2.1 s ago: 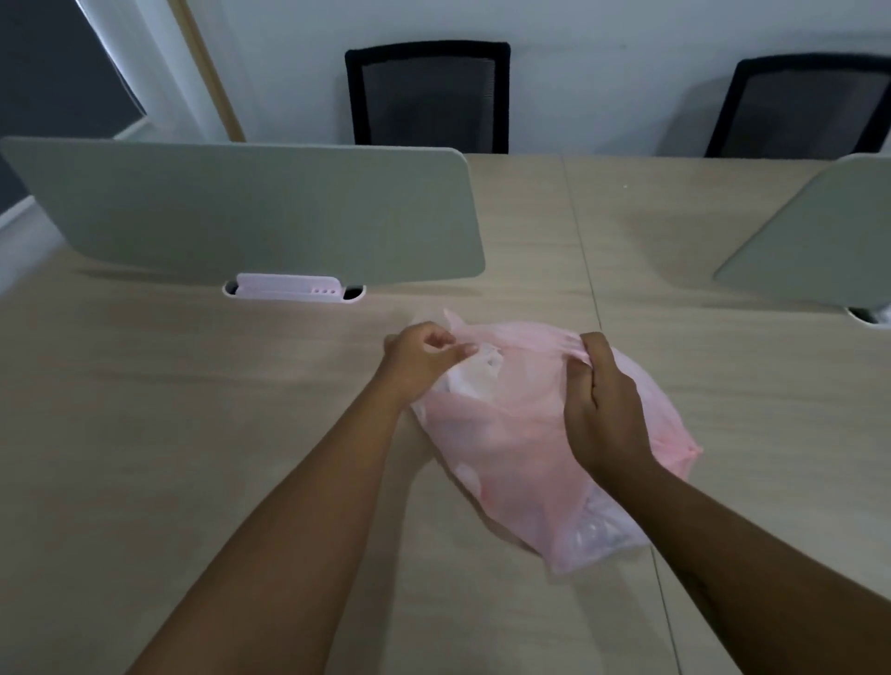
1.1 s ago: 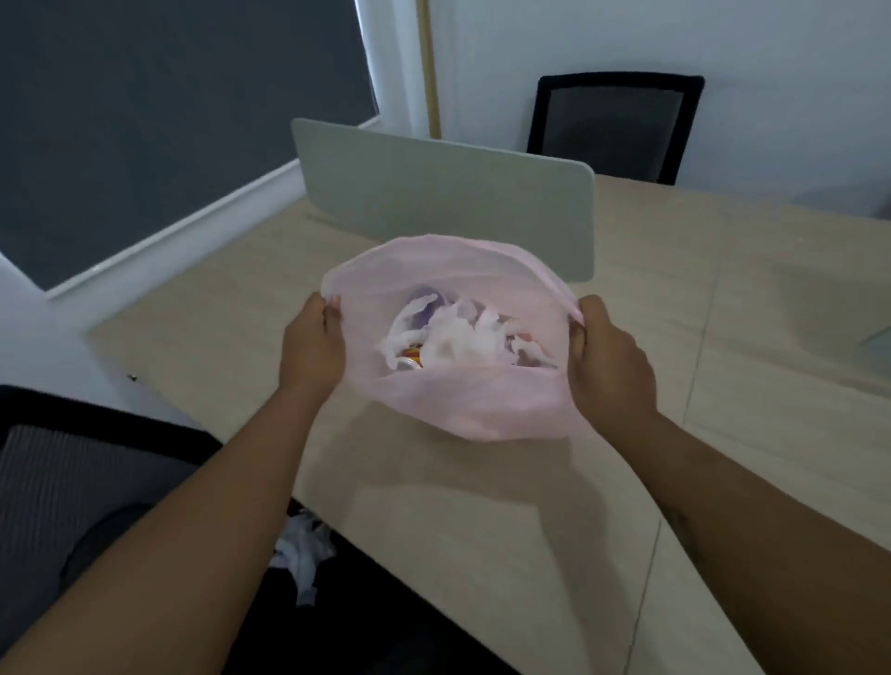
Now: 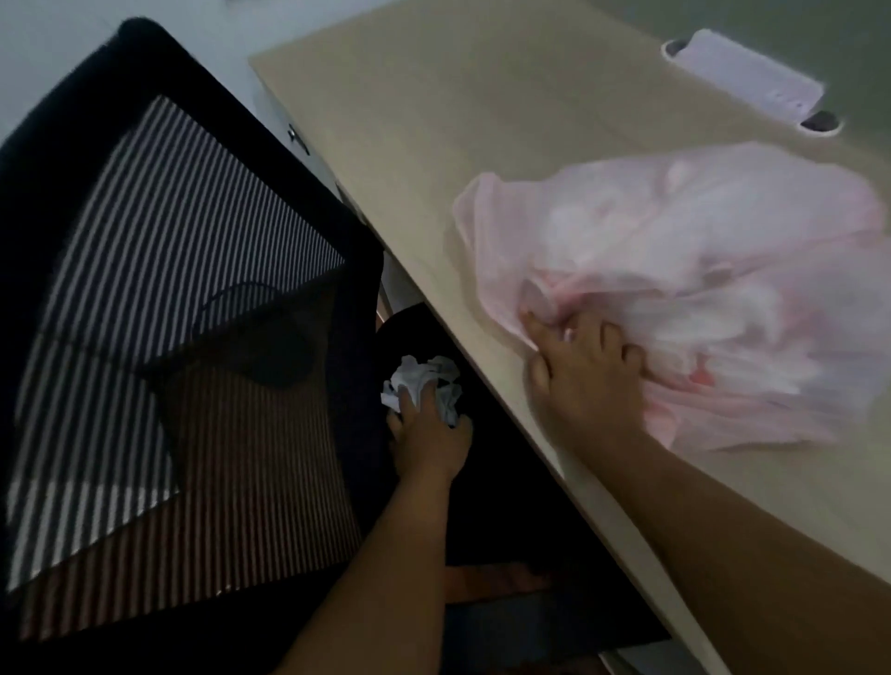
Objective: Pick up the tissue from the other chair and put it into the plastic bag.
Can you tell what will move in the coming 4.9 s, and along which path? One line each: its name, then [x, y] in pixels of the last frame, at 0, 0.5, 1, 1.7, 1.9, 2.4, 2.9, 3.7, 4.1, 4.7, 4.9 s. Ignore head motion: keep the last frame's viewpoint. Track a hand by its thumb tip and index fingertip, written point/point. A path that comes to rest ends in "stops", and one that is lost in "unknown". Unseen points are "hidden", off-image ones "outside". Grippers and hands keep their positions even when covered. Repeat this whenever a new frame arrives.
pink plastic bag: [689, 285] [623, 255] [591, 242] [764, 285] [844, 303] outside outside [734, 436] outside outside hidden
crumpled white tissue: [422, 384] [427, 376] [423, 380] [432, 416] [531, 408] outside [885, 460] [638, 363] [699, 371] hidden hidden
black mesh office chair: [237, 390] [237, 390] [237, 390] [237, 390] [237, 390] [237, 390] [237, 390] [248, 442] [281, 493] [475, 655] hidden
left hand: [461, 413]/[433, 375] [461, 404]/[421, 362] [414, 383]/[417, 383] [418, 376]/[418, 372] [517, 347]/[514, 336] outside [770, 455]/[743, 488] outside [112, 455]/[97, 405] [374, 476]/[234, 458] unknown
right hand: [539, 364]/[531, 314] [554, 330]/[544, 284] [556, 328]/[544, 284] [700, 345]/[678, 303] outside/[850, 287] outside outside outside unknown

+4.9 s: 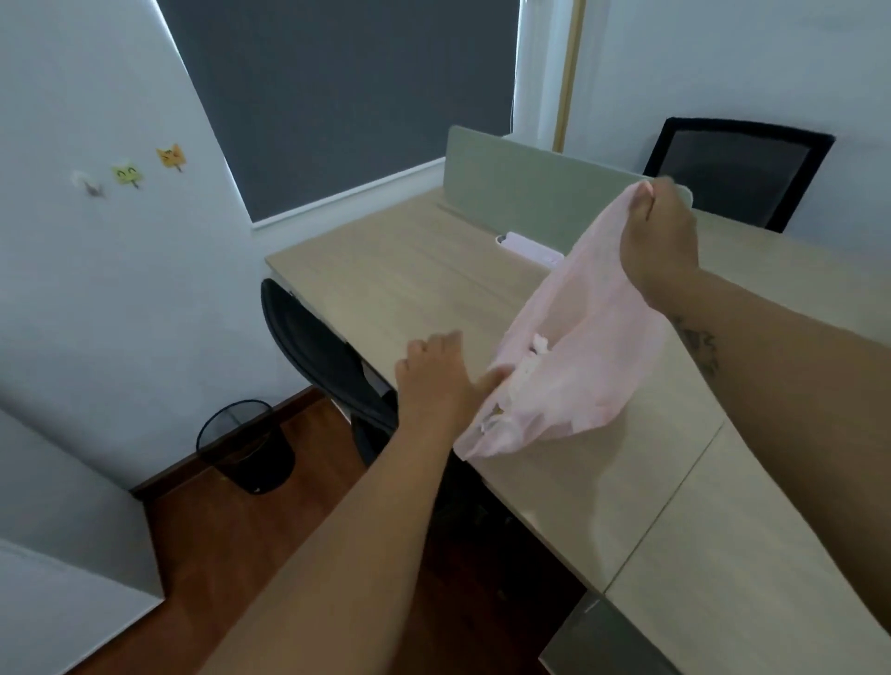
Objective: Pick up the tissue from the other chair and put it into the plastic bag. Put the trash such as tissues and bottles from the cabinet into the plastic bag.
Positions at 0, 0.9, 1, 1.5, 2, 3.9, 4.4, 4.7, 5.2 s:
pink plastic bag: [578, 348] [304, 142] [151, 130] outside outside outside outside outside outside
left hand: [507, 364]/[445, 327] outside outside unknown
right hand: [647, 186]/[636, 209] outside outside outside outside outside outside outside outside

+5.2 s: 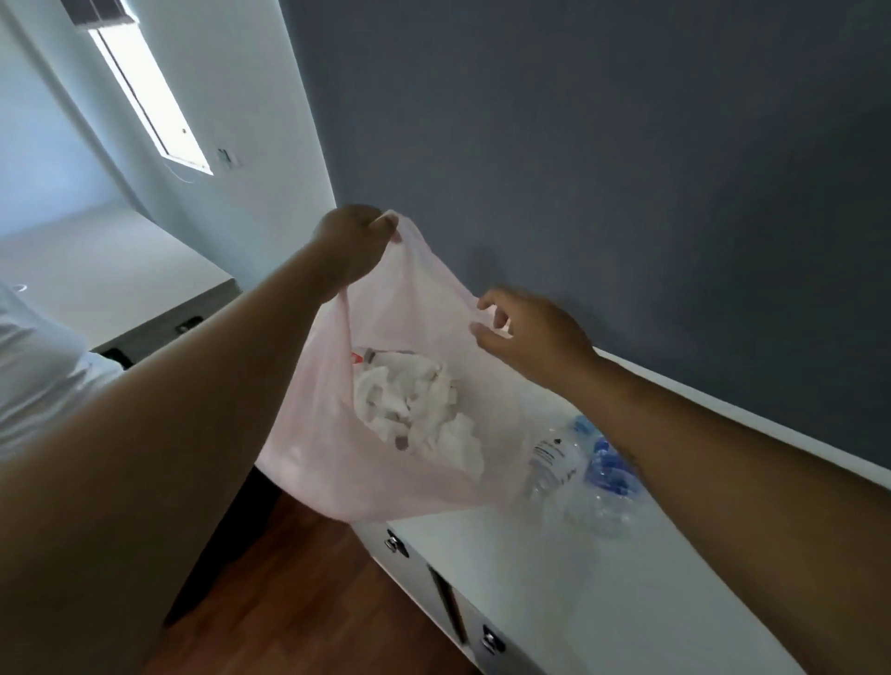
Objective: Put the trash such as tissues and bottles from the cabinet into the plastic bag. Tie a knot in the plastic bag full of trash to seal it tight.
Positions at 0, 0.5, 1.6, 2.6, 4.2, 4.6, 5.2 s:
pink plastic bag: [390, 397] [402, 418] [390, 416] [369, 408] [470, 298] [676, 285] [670, 340]
crumpled white tissue: [425, 404] [421, 414] [387, 422] hidden hidden hidden hidden
clear bottle with blue label: [610, 484] [610, 484] [437, 409] [436, 410] hidden hidden hidden
small crumpled white tissue: [568, 507] [568, 507] [568, 507] [378, 418] hidden hidden hidden
left hand: [388, 211]/[398, 241] [433, 265]/[434, 288] [411, 247]/[416, 265] [345, 246]/[350, 263] unknown
right hand: [471, 327]/[481, 310] [602, 448]/[638, 408] [530, 466]/[579, 423] [462, 357]/[500, 336] [656, 214]/[660, 218] outside outside

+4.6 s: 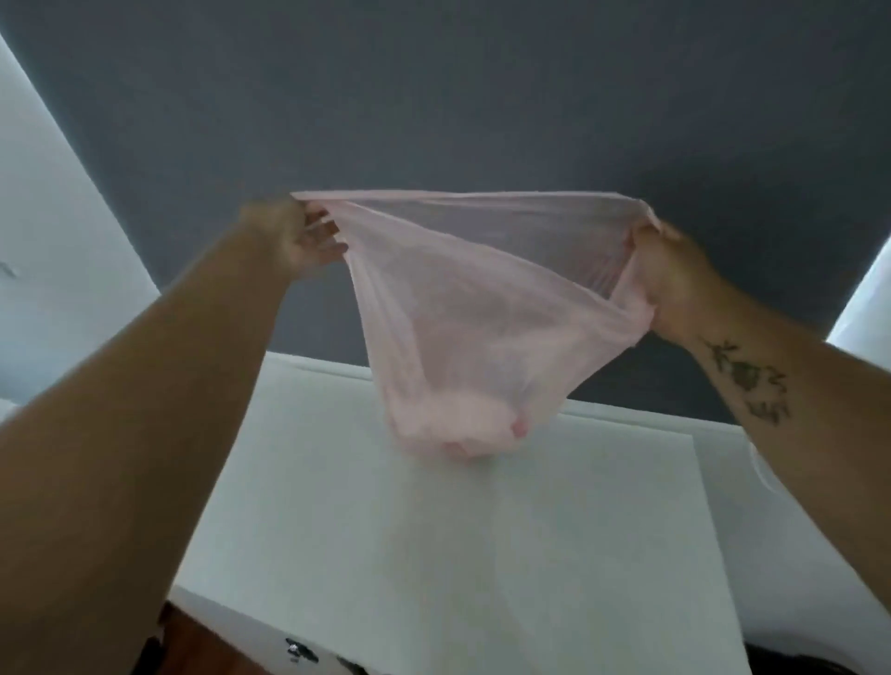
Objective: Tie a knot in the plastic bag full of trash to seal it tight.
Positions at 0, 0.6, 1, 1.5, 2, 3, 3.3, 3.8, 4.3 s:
pink plastic bag: [473, 320] [486, 363] [486, 361] [493, 389] [488, 396] [486, 428] [483, 428] [487, 441] [487, 447]
left hand: [306, 218]/[324, 203] [389, 258]/[387, 259] [371, 234]/[380, 241] [408, 261]/[431, 278] [420, 268]/[423, 275] [439, 302]/[462, 316] [430, 282]/[453, 309] [451, 332]/[466, 340] [454, 343]/[463, 354]
right hand: [636, 231]/[607, 231] [683, 264]/[656, 268] [699, 246]/[670, 258] [659, 271]/[654, 263] [618, 279]/[588, 292] [574, 309]/[543, 314] [581, 310]/[564, 317] [562, 342]/[539, 346] [548, 348]/[527, 359]

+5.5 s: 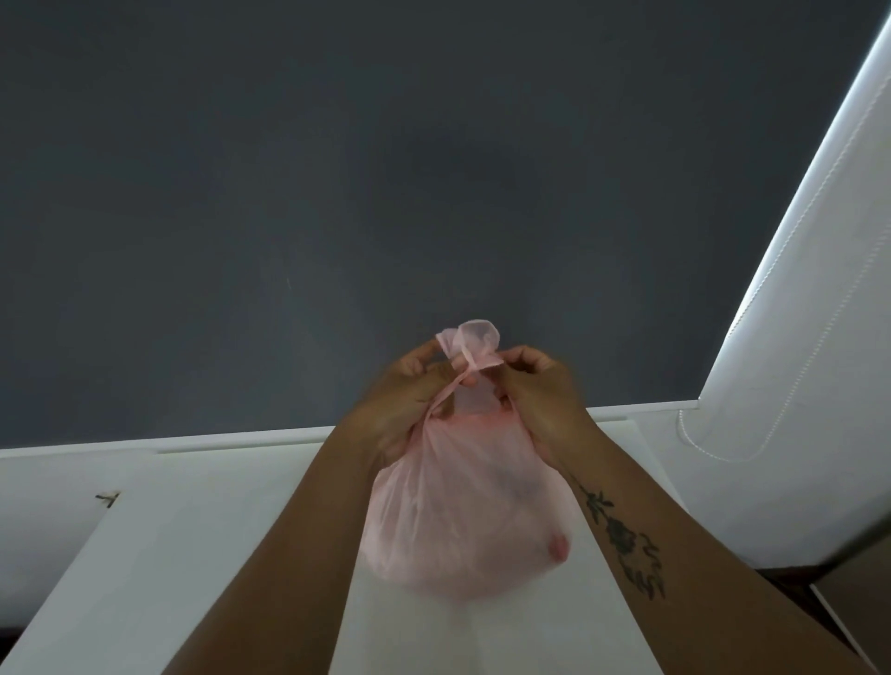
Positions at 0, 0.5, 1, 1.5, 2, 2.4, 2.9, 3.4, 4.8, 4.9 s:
left hand: [472, 357]/[480, 350] [457, 341]/[459, 362] [431, 332]/[440, 361] [435, 339]/[451, 364] [406, 332]/[431, 360] [394, 348]/[419, 377] [458, 405]/[465, 410] [402, 358]/[414, 353] [429, 355]/[438, 377] [428, 349]/[432, 376]
right hand: [481, 361]/[484, 367] [495, 337]/[481, 357] [470, 387]/[461, 388] [457, 432]/[462, 367] [517, 340]/[488, 351] [500, 332]/[484, 341] [512, 363]/[484, 362] [527, 323]/[503, 332] [466, 380]/[470, 387] [467, 396]/[467, 399]

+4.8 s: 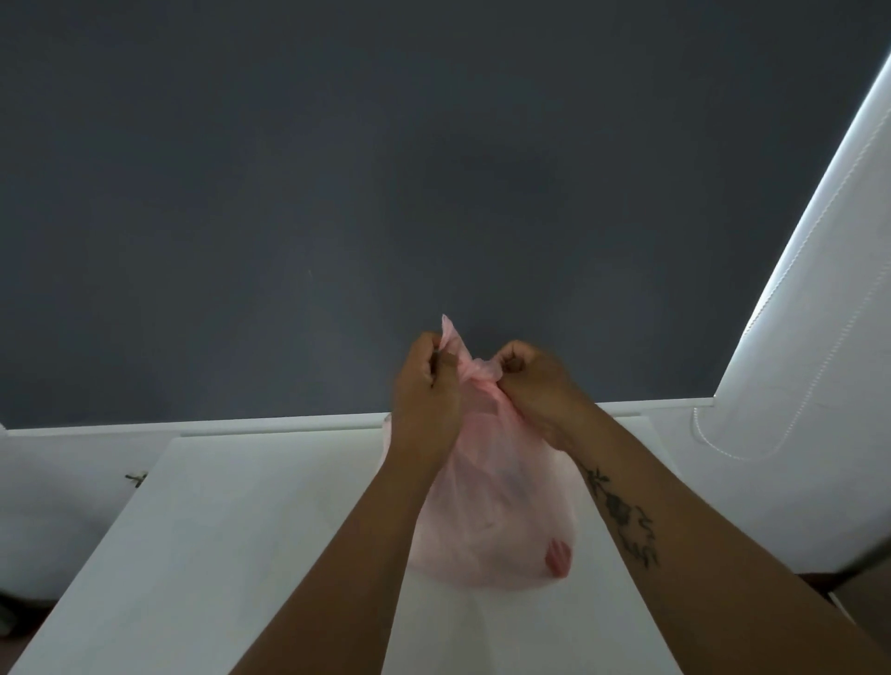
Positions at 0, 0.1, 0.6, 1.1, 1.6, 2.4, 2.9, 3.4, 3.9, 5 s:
pink plastic bag: [491, 484] [493, 489] [484, 495] [479, 484] [483, 490] [471, 490] [472, 487] [474, 500] [475, 504] [484, 506]
left hand: [444, 343]/[453, 364] [443, 338]/[446, 363] [441, 335]/[448, 362] [430, 357]/[441, 351] [410, 337]/[430, 358] [391, 342]/[430, 350] [380, 340]/[390, 356] [419, 347]/[430, 349] [459, 340]/[468, 369] [469, 330]/[444, 359]
right hand: [480, 369]/[483, 376] [480, 385]/[480, 387] [464, 384]/[468, 365] [503, 347]/[482, 355] [457, 398]/[453, 391] [507, 347]/[494, 351] [538, 324]/[528, 325] [503, 347]/[509, 332] [461, 363]/[471, 352] [470, 398]/[471, 408]

